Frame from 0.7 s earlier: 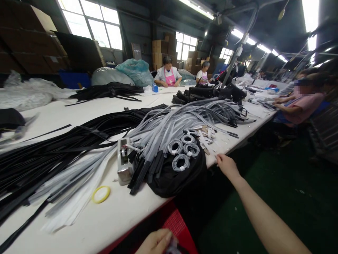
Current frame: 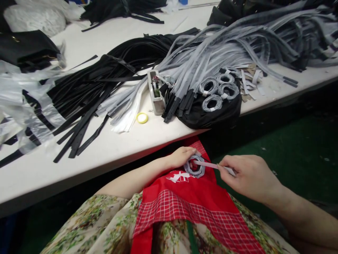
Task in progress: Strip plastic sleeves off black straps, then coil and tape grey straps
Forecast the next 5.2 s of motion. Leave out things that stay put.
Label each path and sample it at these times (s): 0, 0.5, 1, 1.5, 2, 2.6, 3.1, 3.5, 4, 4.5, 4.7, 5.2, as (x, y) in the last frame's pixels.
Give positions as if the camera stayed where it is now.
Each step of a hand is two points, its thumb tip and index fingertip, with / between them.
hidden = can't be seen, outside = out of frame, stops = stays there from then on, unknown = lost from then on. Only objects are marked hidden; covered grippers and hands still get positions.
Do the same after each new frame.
coiled grey strap: (194, 166) (197, 173) (197, 172) (195, 170) (195, 173) (178, 158) (159, 150) (159, 143) (158, 134) (163, 134) (159, 133) (170, 123)
white paper strip: (210, 165) (202, 152) (200, 155) (196, 154) (198, 158) (185, 152) (164, 146) (163, 140) (163, 133) (164, 134) (160, 131) (173, 117)
left hand: (199, 149)/(201, 158) (203, 160)/(198, 169) (198, 162)/(197, 167) (195, 156)/(193, 162) (198, 163)/(193, 157) (184, 151)/(188, 149) (166, 148)/(171, 142) unknown
right hand: (219, 168)/(222, 171) (198, 149)/(203, 152) (193, 155)/(192, 159) (199, 150)/(196, 155) (194, 160)/(195, 161) (192, 160)/(180, 148) (155, 90)/(157, 96) (154, 99)/(157, 105) (167, 134)/(171, 142) (165, 138)/(171, 146) (164, 140)/(168, 144) (167, 132)/(171, 135)

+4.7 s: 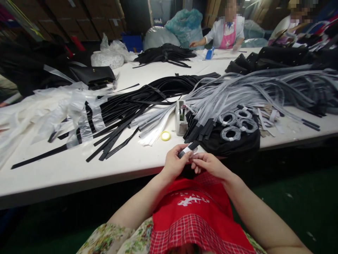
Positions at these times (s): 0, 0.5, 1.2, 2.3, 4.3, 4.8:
coiled grey strap: (189, 152) (201, 147) (248, 106) (247, 113) stops
white paper strip: (187, 150) (203, 140) hidden hidden hidden hidden
long grey-sleeved strap: hidden hidden hidden (231, 123) (208, 125) (327, 147)
left hand: (191, 153)/(189, 146) (198, 155)/(203, 147) (198, 154)/(198, 145) (216, 159)/(211, 165) (199, 141)/(199, 144) unknown
right hand: (192, 159)/(191, 164) (196, 153)/(198, 156) (247, 109)/(247, 109) (228, 115)/(225, 118) (204, 133)/(203, 133) outside

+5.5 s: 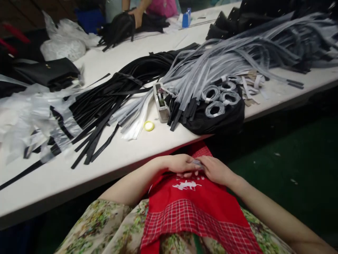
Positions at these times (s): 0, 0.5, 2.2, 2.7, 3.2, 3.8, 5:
long grey-sleeved strap: (198, 164) (185, 165) hidden (229, 142) (222, 141) (230, 153) (203, 143)
left hand: (201, 169)/(194, 177) (187, 162)/(179, 176) unknown
right hand: (205, 168)/(197, 161) (190, 166)/(185, 165) unknown

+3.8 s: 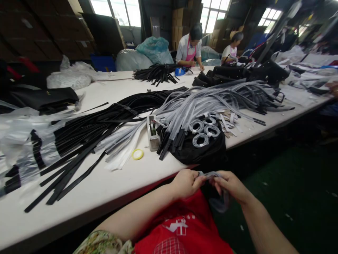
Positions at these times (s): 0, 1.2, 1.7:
long grey-sleeved strap: (215, 185) (191, 174) (181, 179)
left hand: (205, 178)/(198, 187) (185, 157)/(193, 170) (180, 167)/(182, 169)
right hand: (214, 181)/(210, 184) (196, 169)/(189, 172) (180, 179)/(178, 176)

